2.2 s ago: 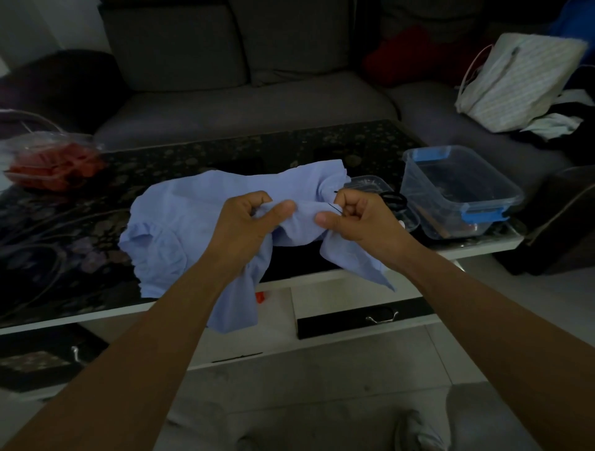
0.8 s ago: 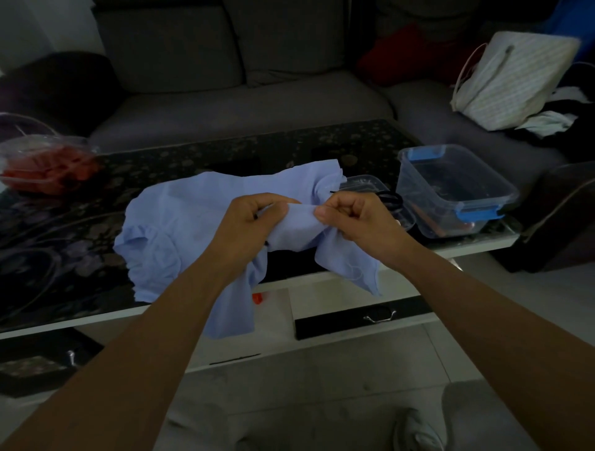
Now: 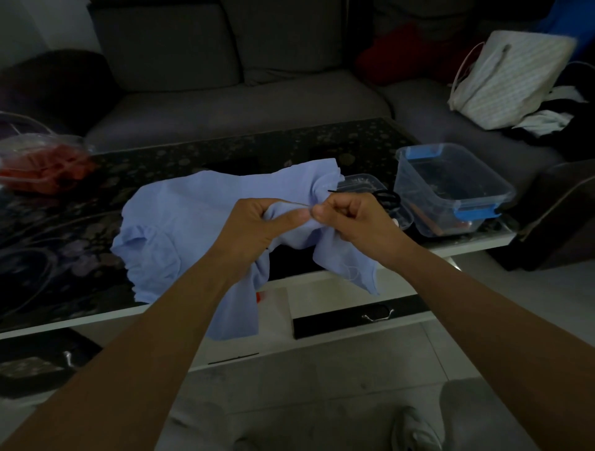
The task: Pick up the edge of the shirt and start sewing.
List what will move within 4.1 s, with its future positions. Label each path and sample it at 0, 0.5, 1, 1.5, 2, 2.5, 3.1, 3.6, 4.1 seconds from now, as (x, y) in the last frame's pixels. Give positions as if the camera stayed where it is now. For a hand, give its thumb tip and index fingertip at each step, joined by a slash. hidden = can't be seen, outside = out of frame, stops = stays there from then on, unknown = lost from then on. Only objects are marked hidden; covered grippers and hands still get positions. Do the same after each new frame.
left hand: (304, 209)/(303, 216) (296, 204)/(296, 213) (293, 200)/(297, 211) (292, 200)/(297, 209) (296, 206)/(299, 216) (288, 205)/(287, 226) (284, 206)/(282, 224) (298, 206)/(297, 221) (299, 202)/(299, 215)
right hand: (315, 207)/(319, 223) (330, 207)/(320, 201) (334, 219)/(317, 215) (334, 220)/(316, 217) (333, 232)/(306, 210) (326, 229)/(322, 234) (329, 219)/(318, 226) (325, 219)/(316, 222) (321, 216)/(318, 224)

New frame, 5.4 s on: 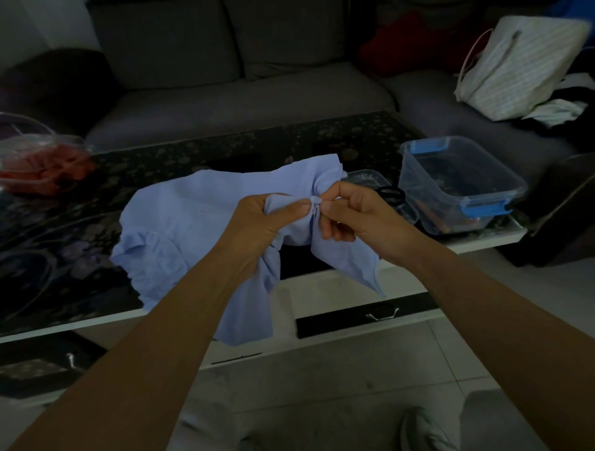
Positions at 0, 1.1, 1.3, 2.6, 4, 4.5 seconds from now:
sewing needle with white thread: (314, 204) hidden hidden (301, 263) hidden hidden
left hand: (304, 201)/(304, 217) (290, 207)/(290, 224) (285, 200)/(286, 218) (277, 190)/(280, 206) (280, 193)/(286, 205) (284, 195)/(286, 214)
right hand: (322, 205)/(319, 212) (309, 221)/(321, 233) (333, 307)/(342, 316) (311, 279)/(312, 281) (318, 205)/(322, 215) (329, 195)/(327, 197)

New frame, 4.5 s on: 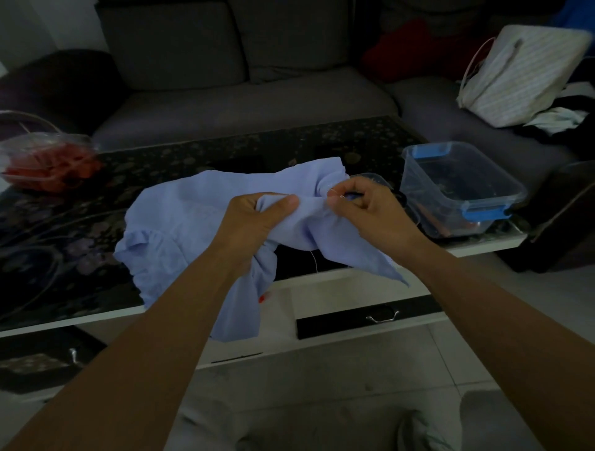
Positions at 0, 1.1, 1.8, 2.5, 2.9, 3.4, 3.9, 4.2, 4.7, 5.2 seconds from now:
sewing needle with white thread: hidden (314, 208) (317, 212) (316, 212) (314, 210) (305, 203) (307, 204) (303, 211) (326, 337) (322, 206)
left hand: (289, 196)/(290, 214) (288, 196)/(291, 211) (300, 195)/(291, 210) (290, 201)/(295, 212) (292, 205)/(304, 210) (301, 201)/(311, 210) (299, 205)/(307, 222) (299, 211)/(300, 227) (282, 192)/(286, 202) (298, 196)/(300, 205)
right hand: (333, 196)/(331, 199) (327, 202)/(310, 203) (325, 213)/(319, 218) (323, 207)/(320, 215) (320, 209)/(319, 216) (320, 209)/(314, 212) (314, 202)/(310, 192) (305, 206)/(307, 207) (334, 336)/(328, 350) (301, 216)/(310, 217)

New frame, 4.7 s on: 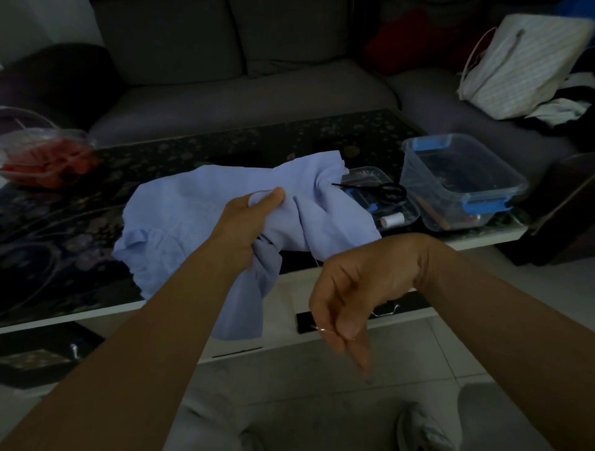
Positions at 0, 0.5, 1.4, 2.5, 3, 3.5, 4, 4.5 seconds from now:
sewing needle with white thread: (324, 330) (320, 199) (293, 280) (327, 203) (319, 202) (315, 208) stops
left hand: (280, 185)/(284, 196) (296, 190)/(298, 199) (279, 185)/(286, 192) (299, 198)/(301, 211) (303, 200)/(305, 203) (301, 198)/(303, 201) (298, 201)/(297, 203) (294, 199)/(297, 202)
right hand: (332, 329)/(326, 343) (299, 209)/(308, 211) (294, 281)/(296, 281) (319, 205)/(322, 202) (329, 203)/(319, 200) (327, 209)/(314, 203) (321, 213)/(319, 216) (323, 209)/(318, 213)

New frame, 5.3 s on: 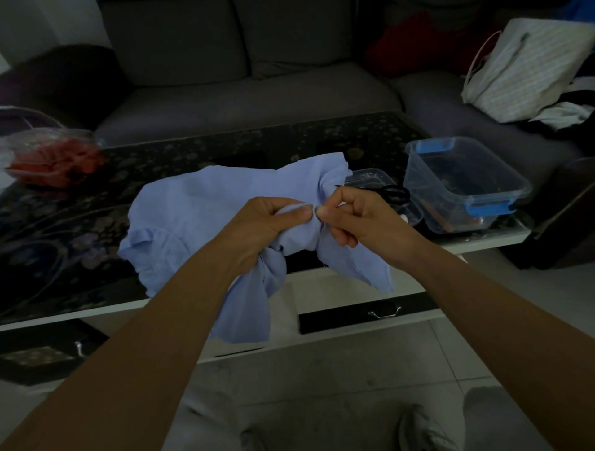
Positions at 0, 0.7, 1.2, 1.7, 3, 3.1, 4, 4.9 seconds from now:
sewing needle with white thread: (315, 211) (309, 201) (310, 209) (305, 210) (319, 207) (322, 209) (328, 208) (357, 203)
left hand: (308, 209)/(316, 213) (308, 202)/(313, 208) (308, 209)/(313, 215) (312, 209)/(314, 220) (303, 198)/(308, 206) (300, 197)/(307, 204) (301, 198)/(304, 201) (297, 189)/(296, 210)
right hand: (319, 210)/(325, 219) (324, 201)/(317, 192) (313, 203)/(310, 207) (311, 201)/(308, 206) (305, 213)/(314, 214) (311, 208)/(316, 215) (321, 212)/(320, 210) (341, 204)/(347, 216)

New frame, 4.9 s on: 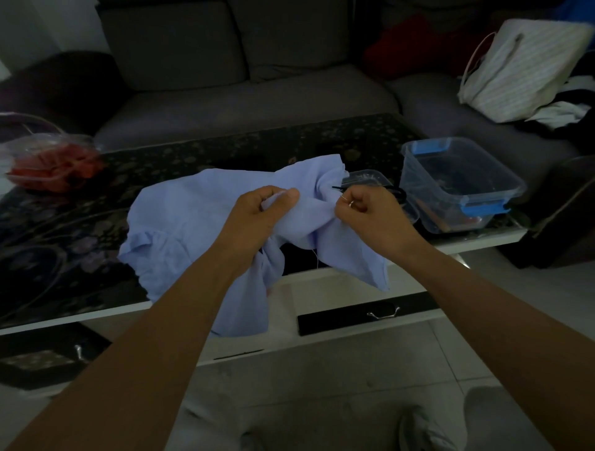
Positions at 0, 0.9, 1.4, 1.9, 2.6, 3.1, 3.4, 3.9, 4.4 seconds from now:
sewing needle with white thread: (351, 204) (314, 203) (313, 208) (319, 212) (315, 208) (315, 203) (313, 196) (312, 208) (304, 203)
left hand: (292, 191)/(291, 211) (298, 192)/(301, 200) (299, 195)/(300, 205) (291, 200)/(292, 207) (293, 198)/(292, 208) (291, 199)/(296, 208) (296, 197)/(301, 207) (301, 202)/(306, 212) (305, 204)/(302, 215)
right hand: (336, 205)/(342, 217) (326, 206)/(313, 200) (324, 209)/(312, 202) (325, 213)/(324, 219) (324, 206)/(314, 209) (326, 206)/(316, 209) (316, 199)/(319, 207) (319, 204)/(310, 200) (309, 196)/(308, 199)

